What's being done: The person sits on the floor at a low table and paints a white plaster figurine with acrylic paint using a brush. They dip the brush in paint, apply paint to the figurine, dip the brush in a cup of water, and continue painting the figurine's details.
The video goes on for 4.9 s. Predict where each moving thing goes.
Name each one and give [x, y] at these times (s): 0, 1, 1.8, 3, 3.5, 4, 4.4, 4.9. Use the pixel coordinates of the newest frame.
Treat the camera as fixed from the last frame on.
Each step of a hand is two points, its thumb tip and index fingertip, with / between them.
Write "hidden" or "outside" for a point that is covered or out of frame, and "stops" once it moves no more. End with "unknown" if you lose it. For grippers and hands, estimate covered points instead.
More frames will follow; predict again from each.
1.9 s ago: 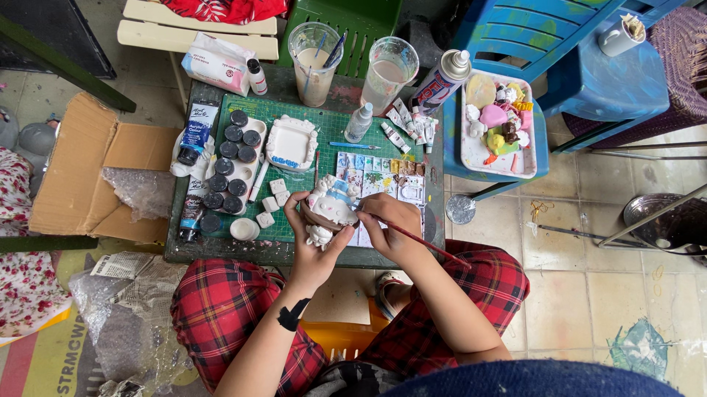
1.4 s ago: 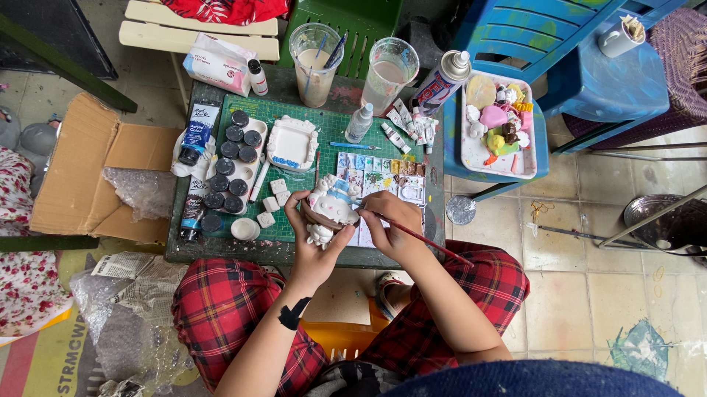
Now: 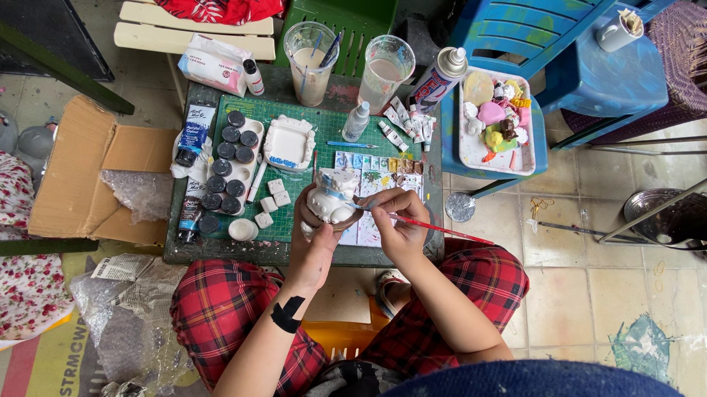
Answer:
white plaster figurine with brown base: [330, 203] [329, 203] [302, 191] [341, 205] stops
red-handled paintbrush: [423, 225] [421, 225] [407, 169] [424, 204] [430, 223] stops
left hand: [328, 226]/[316, 182] [334, 232]/[314, 185] [279, 212]/[294, 180] [348, 235]/[329, 187] [357, 240]/[332, 193] stops
right hand: [373, 208]/[385, 212] [373, 204]/[386, 210] [387, 172]/[390, 173] [382, 203]/[388, 202] [375, 213]/[394, 207] [378, 208]/[396, 205] [380, 217]/[396, 208] [375, 217]/[391, 211]

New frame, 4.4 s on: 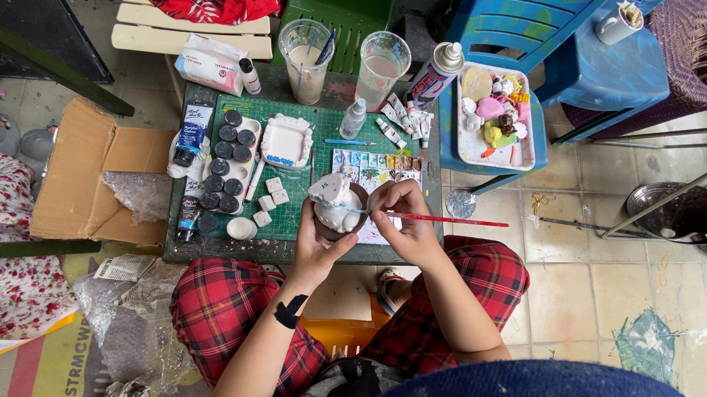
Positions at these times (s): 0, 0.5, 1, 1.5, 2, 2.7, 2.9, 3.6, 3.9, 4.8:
red-handled paintbrush: [430, 217] [427, 220] [433, 214] [431, 223] [431, 219] [422, 229] [422, 230] [429, 222] [440, 217] [420, 240]
right hand: [375, 213]/[391, 204] [370, 213]/[386, 207] [379, 207]/[391, 201] [374, 211]/[386, 206] [379, 206]/[390, 201] [366, 218]/[380, 214] [368, 214]/[381, 213] [377, 208]/[390, 207] [385, 207]/[400, 204] [366, 219]/[380, 217]

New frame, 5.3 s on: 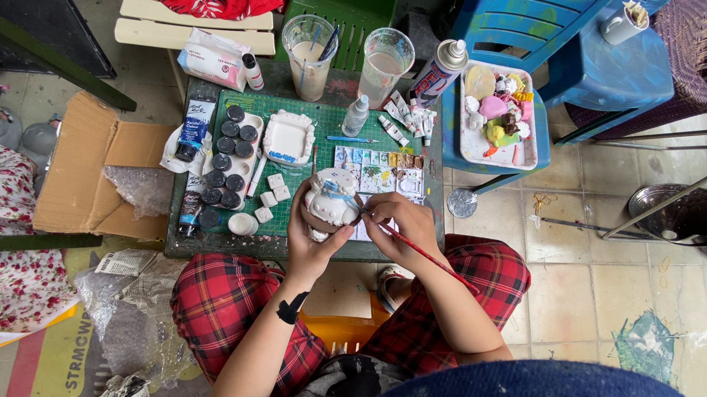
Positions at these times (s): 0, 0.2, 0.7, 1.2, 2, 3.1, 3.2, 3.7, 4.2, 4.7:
white plaster figurine with brown base: [331, 203] [329, 203] [331, 203] [330, 202] [330, 201] [335, 203] [336, 203] [336, 204] [327, 202] [306, 194]
red-handled paintbrush: [418, 249] [410, 248] [410, 248] [413, 248] [429, 221] [429, 230] [430, 231] [430, 232] [442, 170] [387, 166]
left hand: [347, 229]/[315, 178] [348, 230]/[315, 179] [350, 230]/[316, 178] [349, 227]/[315, 177] [335, 227]/[320, 181] [319, 225]/[333, 194] [315, 225]/[335, 194] [318, 225]/[335, 195] [285, 210]/[339, 189] [269, 213]/[299, 181]
right hand: [364, 216]/[379, 216] [360, 216]/[373, 215] [361, 217]/[373, 216] [363, 218]/[374, 215] [376, 209]/[389, 207] [375, 217]/[389, 213] [373, 216]/[388, 213] [375, 212]/[389, 211] [404, 159]/[411, 158] [368, 157]/[369, 153]

